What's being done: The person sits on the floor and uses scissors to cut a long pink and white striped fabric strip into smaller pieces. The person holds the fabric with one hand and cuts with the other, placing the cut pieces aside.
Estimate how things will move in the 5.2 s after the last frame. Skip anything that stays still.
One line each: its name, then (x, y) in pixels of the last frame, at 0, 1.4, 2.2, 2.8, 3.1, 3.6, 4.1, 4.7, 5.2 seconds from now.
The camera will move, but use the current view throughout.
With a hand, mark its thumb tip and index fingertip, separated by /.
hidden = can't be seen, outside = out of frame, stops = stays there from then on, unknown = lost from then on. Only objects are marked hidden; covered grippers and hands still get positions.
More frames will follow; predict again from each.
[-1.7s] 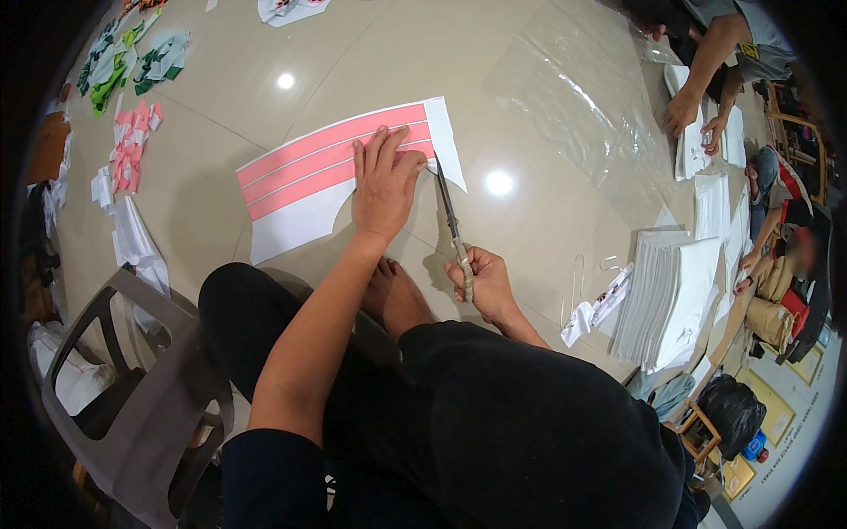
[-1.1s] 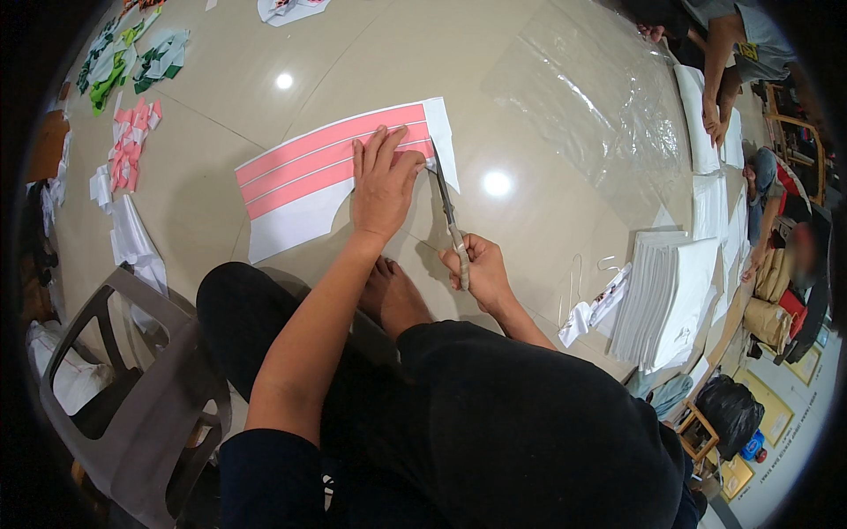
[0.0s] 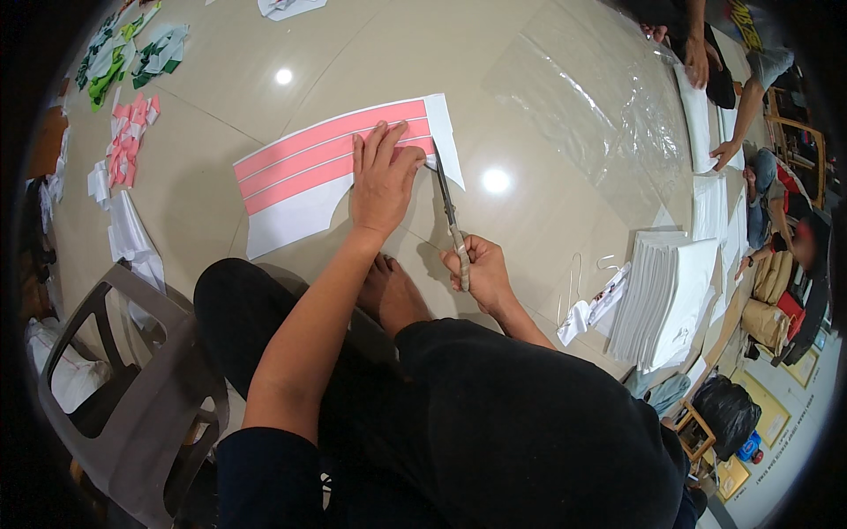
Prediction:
large scissors with wrapped handles: (450, 213) (448, 205) (447, 196) (446, 193) (444, 189) (443, 183) (442, 179) (443, 178) (441, 170)
right hand: (441, 252)/(455, 257) (437, 245)/(454, 251) (436, 234)/(451, 240) (434, 232)/(451, 239) (433, 228)/(448, 235) (431, 223)/(447, 229) (433, 221)/(448, 226) (432, 221)/(447, 226) (433, 213)/(447, 218)

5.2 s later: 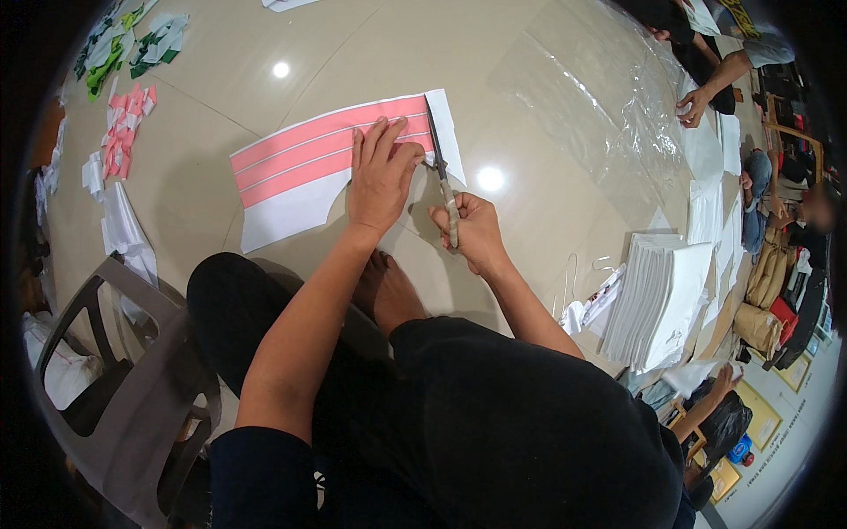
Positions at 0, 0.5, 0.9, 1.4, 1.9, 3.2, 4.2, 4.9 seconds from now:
pink and white striped fabric panel: (330, 157) (330, 157) (330, 157) (328, 158) (375, 176) (362, 111) stops
large scissors with wrapped handles: (441, 168) (440, 162) (441, 162) (463, 163) (548, 304) (471, 271) (459, 266) (460, 266)
white fabric offcut: hidden hidden hidden (461, 127) (546, 277) stops
right hand: (431, 211)/(445, 216) (428, 203)/(445, 207) (431, 204)/(444, 209) (448, 203)/(463, 214) (514, 335)/(523, 340) (463, 306)/(477, 311) (454, 302)/(466, 309) (454, 304)/(470, 310)

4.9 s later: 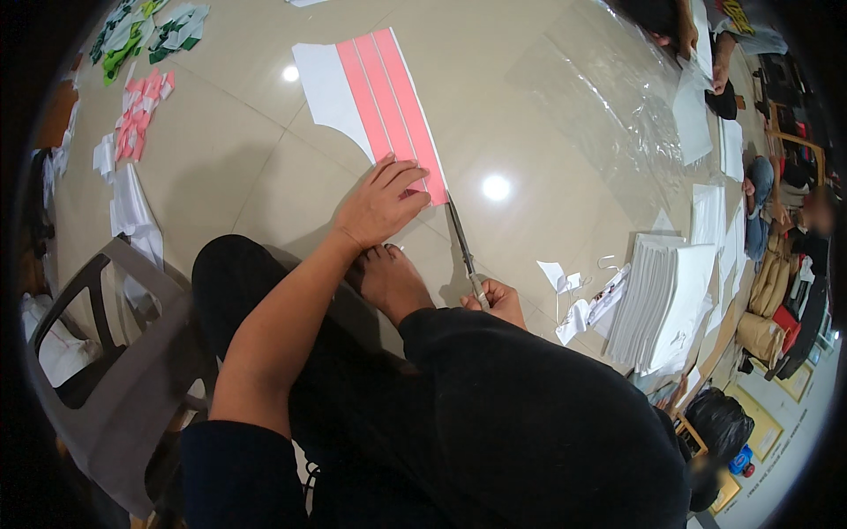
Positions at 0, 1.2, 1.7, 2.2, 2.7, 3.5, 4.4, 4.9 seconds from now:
large scissors with wrapped handles: (467, 261) (467, 258) (469, 259) (467, 253) (466, 250) (463, 240) (460, 232) (462, 234)
right hand: (461, 298)/(476, 305) (462, 297)/(476, 303) (464, 299)/(479, 305) (460, 294)/(476, 299) (458, 290)/(474, 294) (457, 282)/(472, 284) (452, 274)/(466, 277) (454, 274)/(469, 279)

